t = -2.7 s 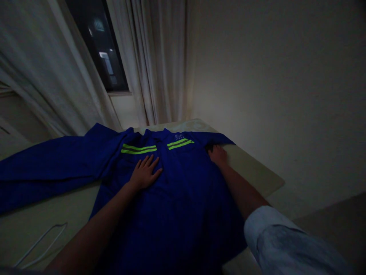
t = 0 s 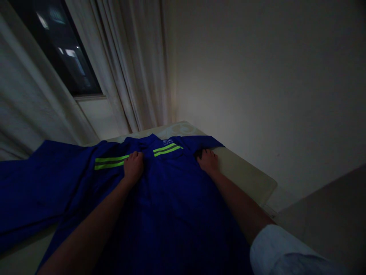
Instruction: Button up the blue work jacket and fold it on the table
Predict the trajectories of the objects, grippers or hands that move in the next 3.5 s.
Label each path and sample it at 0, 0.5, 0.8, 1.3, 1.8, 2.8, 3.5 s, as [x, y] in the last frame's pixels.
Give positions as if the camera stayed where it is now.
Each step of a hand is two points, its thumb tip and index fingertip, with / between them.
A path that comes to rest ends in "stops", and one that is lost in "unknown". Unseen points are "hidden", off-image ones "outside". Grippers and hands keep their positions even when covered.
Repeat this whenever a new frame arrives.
blue work jacket with neon stripes: [154, 203] [152, 217] [151, 216] [147, 216] [144, 231] [153, 244] [147, 247]
left hand: [141, 158]/[143, 158] [137, 179]/[144, 175] [137, 181]/[142, 180] [140, 234]/[155, 232] outside outside outside/[139, 267]
right hand: [198, 156]/[202, 154] [191, 156]/[188, 154] [143, 167]/[142, 167] [142, 152]/[146, 149] [141, 161]/[147, 153] outside outside

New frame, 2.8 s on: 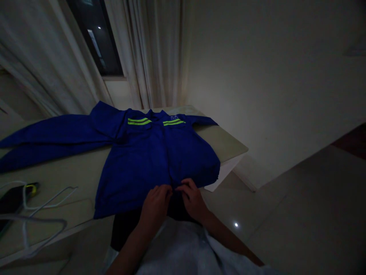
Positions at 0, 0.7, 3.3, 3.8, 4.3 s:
left hand: [169, 193]/[171, 195] [163, 180]/[154, 167] [159, 128]/[156, 127] [149, 117]/[144, 113] [145, 115]/[143, 116]
right hand: [183, 191]/[174, 190] [184, 190]/[180, 183] [167, 131]/[165, 128] [154, 138]/[158, 138] [157, 137]/[159, 137]

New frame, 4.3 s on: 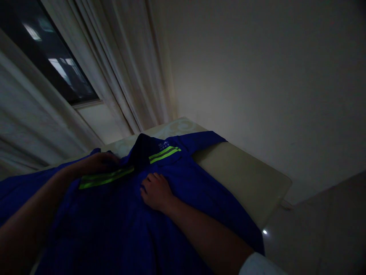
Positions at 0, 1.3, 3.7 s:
blue work jacket with neon stripes: [148, 212] [154, 213] [148, 228]
left hand: [117, 156]/[115, 157] [132, 178]/[128, 171] outside
right hand: [140, 190]/[144, 187] [198, 139]/[198, 133] [165, 166]/[169, 164]

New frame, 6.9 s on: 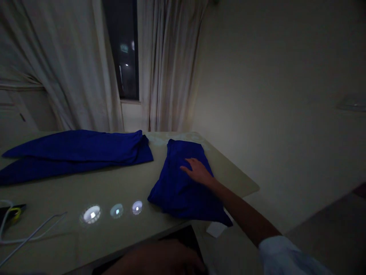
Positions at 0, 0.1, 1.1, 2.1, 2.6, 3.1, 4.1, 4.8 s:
blue work jacket with neon stripes: [186, 182] [186, 181] [201, 148] [207, 147] stops
blue work jacket with neon stripes: [80, 146] [80, 146] [80, 146] [99, 143] [152, 170] [149, 174] [144, 169] [155, 196]
left hand: outside/[206, 271] [190, 250]/[195, 246] [149, 176]/[152, 178] [125, 148]/[125, 152] [148, 158]/[147, 154] unknown
right hand: [181, 167]/[185, 159] [168, 181]/[174, 167] [187, 160]/[187, 158] [174, 165]/[173, 161] [194, 149]/[183, 152] [179, 164]/[180, 152] [212, 164]/[207, 163] [175, 161]/[180, 152]

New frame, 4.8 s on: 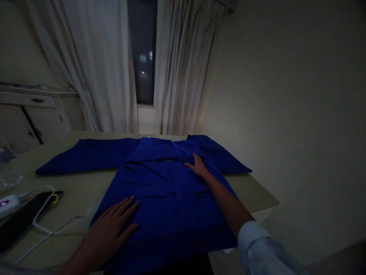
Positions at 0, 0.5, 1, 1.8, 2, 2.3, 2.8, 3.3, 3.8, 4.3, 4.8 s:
blue work jacket with neon stripes: [169, 195] [164, 186] [174, 189] [172, 194] [177, 187] [178, 184] [174, 178] [179, 181] [178, 174] [173, 181] [173, 181]
left hand: [136, 223]/[139, 201] [136, 223]/[139, 201] [135, 225]/[139, 203] [143, 188]/[144, 189] [157, 158]/[156, 152] [162, 157]/[157, 147] [135, 132]/[128, 131] [170, 154]/[169, 150] unknown
right hand: [186, 164]/[192, 155] [150, 112]/[150, 108] [162, 157]/[162, 155] [191, 161]/[192, 149] [200, 146]/[198, 143] [237, 154]/[232, 153] [218, 157]/[218, 155] [210, 158]/[208, 157] stops

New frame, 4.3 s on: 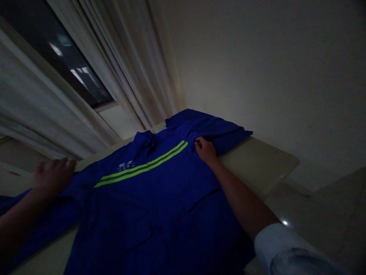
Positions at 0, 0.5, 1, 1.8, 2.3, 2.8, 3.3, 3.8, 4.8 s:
blue work jacket with neon stripes: [157, 202] [157, 206] [157, 206] [158, 213] [157, 213] [160, 212] [152, 219] [151, 222] [151, 228]
left hand: [85, 163]/[90, 158] [153, 192]/[161, 176] [153, 183]/[159, 179] [160, 188]/[164, 190] [164, 190]/[164, 192] [160, 186]/[163, 186] [157, 181]/[162, 192] [165, 188]/[164, 200] [174, 221]/[165, 231]
right hand: [196, 143]/[194, 141] [194, 142]/[196, 141] [167, 190]/[158, 183] [164, 205]/[162, 200] [162, 203]/[164, 203] [162, 196]/[167, 196] [157, 221]/[160, 210] [171, 259]/[173, 245] [173, 238]/[175, 235]

